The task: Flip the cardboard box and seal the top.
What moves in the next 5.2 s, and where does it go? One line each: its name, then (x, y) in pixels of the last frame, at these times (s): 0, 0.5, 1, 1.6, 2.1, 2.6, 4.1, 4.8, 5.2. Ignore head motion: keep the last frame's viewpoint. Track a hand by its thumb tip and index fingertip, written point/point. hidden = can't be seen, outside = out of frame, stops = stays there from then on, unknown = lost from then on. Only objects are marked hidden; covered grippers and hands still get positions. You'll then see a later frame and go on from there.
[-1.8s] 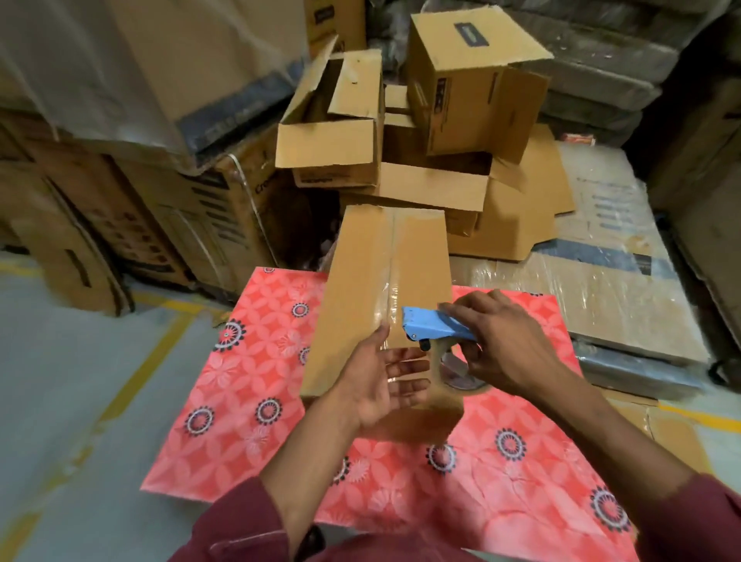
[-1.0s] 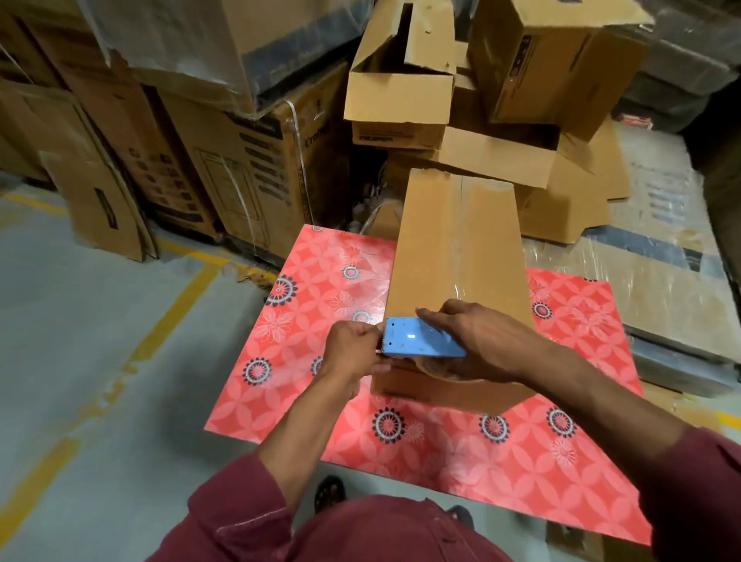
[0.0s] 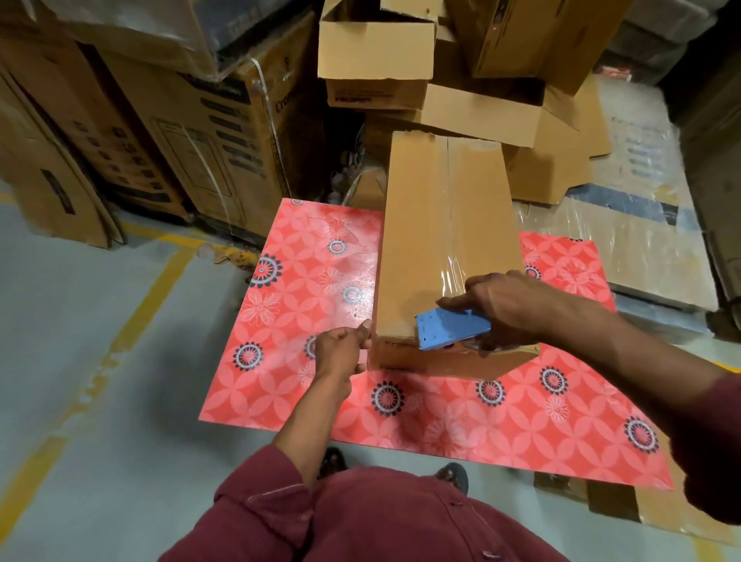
blue tape dispenser with clear tape roll: (456, 330) (449, 333) (444, 335) (534, 341) (550, 345) (616, 361) (566, 379) (574, 376) (574, 376)
left hand: (368, 322)/(368, 338) (365, 322)/(361, 333) (413, 380)/(403, 321) (409, 371)/(402, 318) (510, 393)/(507, 323) (502, 397)/(509, 324) (590, 358)/(549, 339) (568, 336)/(545, 343) (572, 339)/(542, 339)
right hand: (470, 342)/(431, 289) (461, 350)/(433, 304) (460, 346)/(440, 327) (559, 346)/(518, 332) (588, 350)/(544, 336) (663, 373)/(602, 348) (576, 374)/(549, 368) (515, 394)/(543, 358) (466, 379)/(522, 361)

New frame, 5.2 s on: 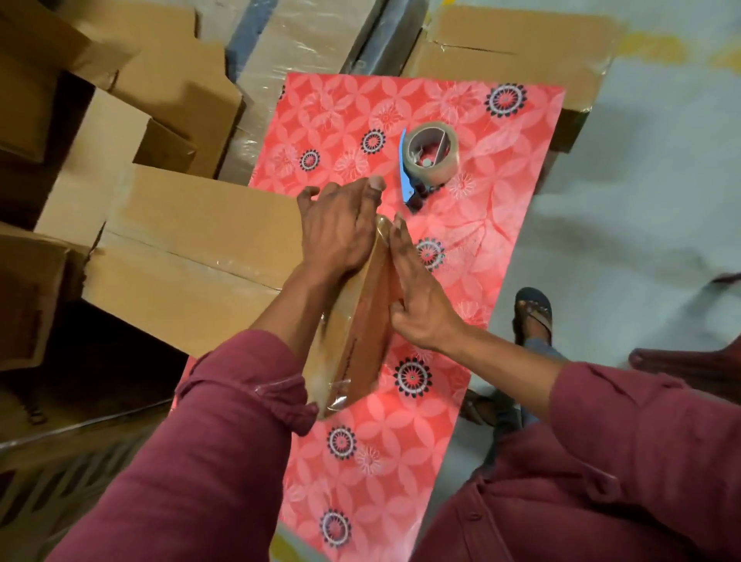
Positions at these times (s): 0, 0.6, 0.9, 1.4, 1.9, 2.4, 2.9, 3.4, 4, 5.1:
left hand: (372, 176)/(374, 197) (357, 176)/(371, 176) (356, 182)/(374, 186) (359, 175)/(368, 183) (271, 316)/(277, 307) (351, 457)/(292, 370) (339, 430)/(292, 365) (343, 390)/(298, 352) (326, 416)/(287, 364) (330, 412)/(289, 369)
right hand: (401, 307)/(393, 233) (371, 207)/(373, 226) (383, 231)/(374, 215) (365, 266)/(359, 211) (363, 307)/(374, 202) (352, 351)/(323, 305) (362, 356)/(319, 336) (357, 380)/(318, 338) (325, 399)/(323, 342) (330, 402)/(322, 340)

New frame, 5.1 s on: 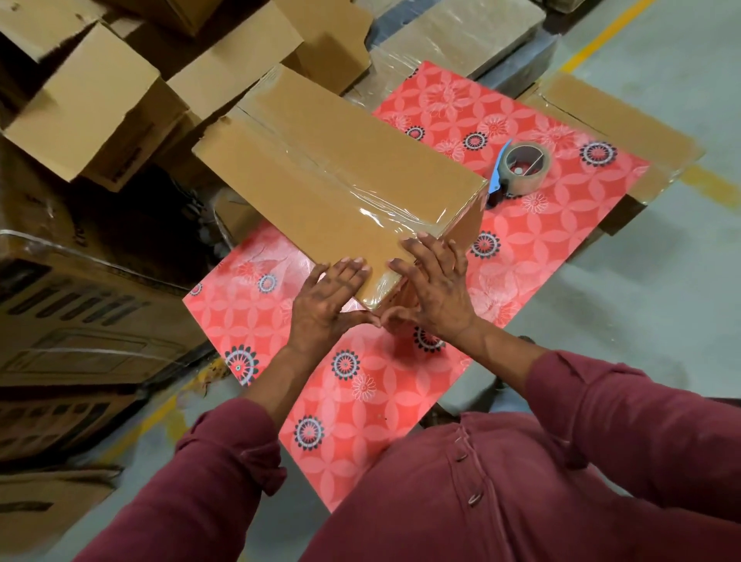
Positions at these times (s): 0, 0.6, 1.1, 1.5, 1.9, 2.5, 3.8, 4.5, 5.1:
taped brown cardboard box: (340, 190) (344, 201) (319, 254) (299, 270) (298, 257) (286, 269) (331, 213) stops
blue tape dispenser with clear tape roll: (520, 169) (520, 169) (520, 169) (520, 169) (520, 169) (520, 169) (509, 182) (513, 175) (469, 235)
left hand: (379, 311)/(362, 265) (329, 252)/(300, 248) (255, 291)/(232, 286) (361, 316)/(320, 292) (285, 346)/(263, 298) (281, 323)/(246, 337) (430, 179)/(425, 179) (427, 171)/(417, 174) (382, 274)/(436, 268)
right hand: (382, 304)/(398, 254) (454, 164)/(463, 160) (375, 351)/(400, 344) (374, 244)/(347, 207) (367, 293)/(328, 263) (341, 224)/(340, 192) (526, 152)/(497, 160) (520, 150)/(486, 160) (490, 235)/(422, 220)

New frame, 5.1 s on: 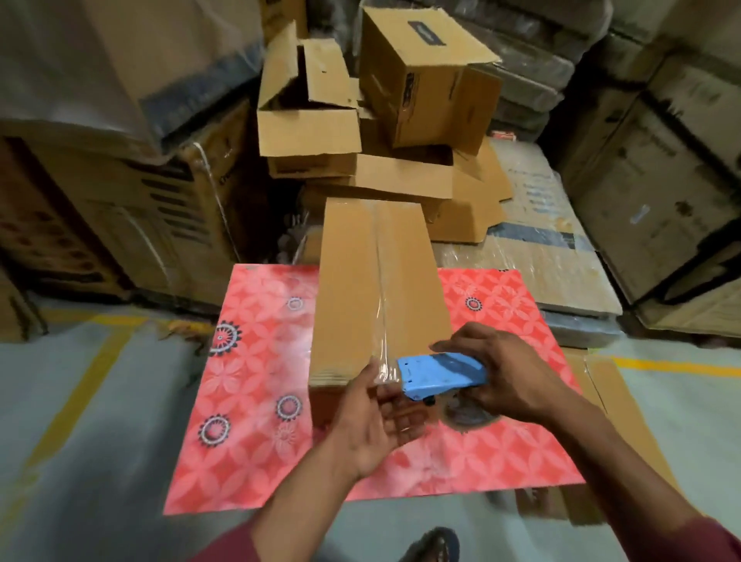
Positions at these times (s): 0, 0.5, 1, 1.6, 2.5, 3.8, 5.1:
blue tape dispenser with clear tape roll: (452, 388) (374, 400) (377, 386) (399, 386) (381, 379) (433, 376) (530, 385)
left hand: (378, 359)/(414, 388) (325, 402)/(343, 398) (319, 369)/(328, 376) (294, 383)/(293, 394) (305, 382)/(303, 402) (334, 416)/(344, 378) (426, 441)/(424, 379)
right hand: (462, 394)/(430, 349) (376, 406)/(351, 336) (385, 399)/(368, 344) (407, 398)/(381, 349) (388, 390)/(363, 348) (437, 385)/(403, 367) (548, 398)/(508, 377)

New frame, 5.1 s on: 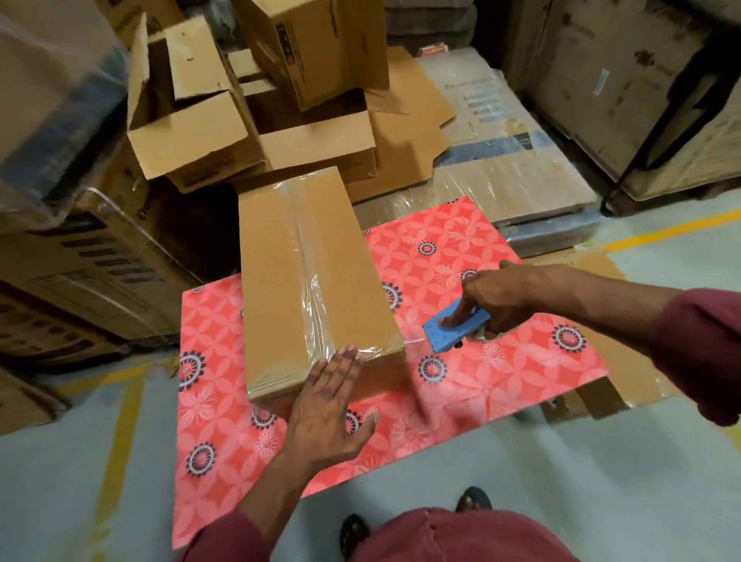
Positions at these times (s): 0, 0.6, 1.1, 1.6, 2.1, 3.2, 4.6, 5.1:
blue tape dispenser with clear tape roll: (460, 326) (448, 336) (491, 335) stops
left hand: (374, 413)/(357, 354) (413, 381)/(406, 328) (428, 391)/(405, 350) (420, 352)/(414, 330) (399, 333)/(406, 325) (393, 334)/(411, 322) (388, 329)/(404, 314) (257, 367)/(273, 334)
right hand: (479, 334)/(437, 325) (454, 335)/(422, 328) (486, 330)/(469, 334) (495, 331)/(472, 329) (422, 387)/(413, 333) (396, 337)/(397, 343) (348, 367)/(416, 311) (298, 379)/(319, 336)

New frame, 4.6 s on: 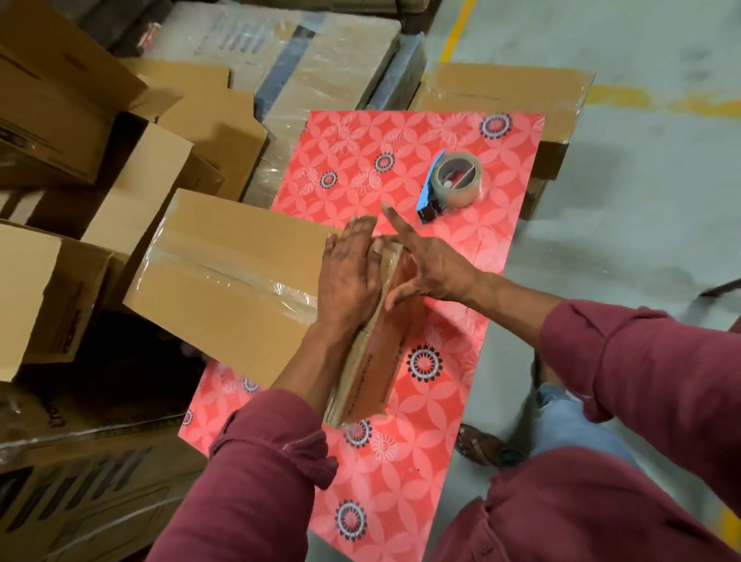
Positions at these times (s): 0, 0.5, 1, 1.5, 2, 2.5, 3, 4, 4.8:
left hand: (376, 245)/(373, 222) (312, 394)/(292, 358) (342, 424)/(306, 365) (357, 404)/(306, 348) (366, 390)/(310, 342) (334, 404)/(313, 375) (357, 410)/(314, 374) (265, 363)/(254, 355) (212, 309)/(217, 337)
right hand: (381, 306)/(381, 205) (354, 365)/(331, 314) (348, 387)/(325, 348) (369, 400)/(332, 352) (364, 405)/(332, 352) (357, 389)/(327, 349) (359, 390)/(333, 329) (327, 331)/(326, 326) (270, 241)/(271, 227)

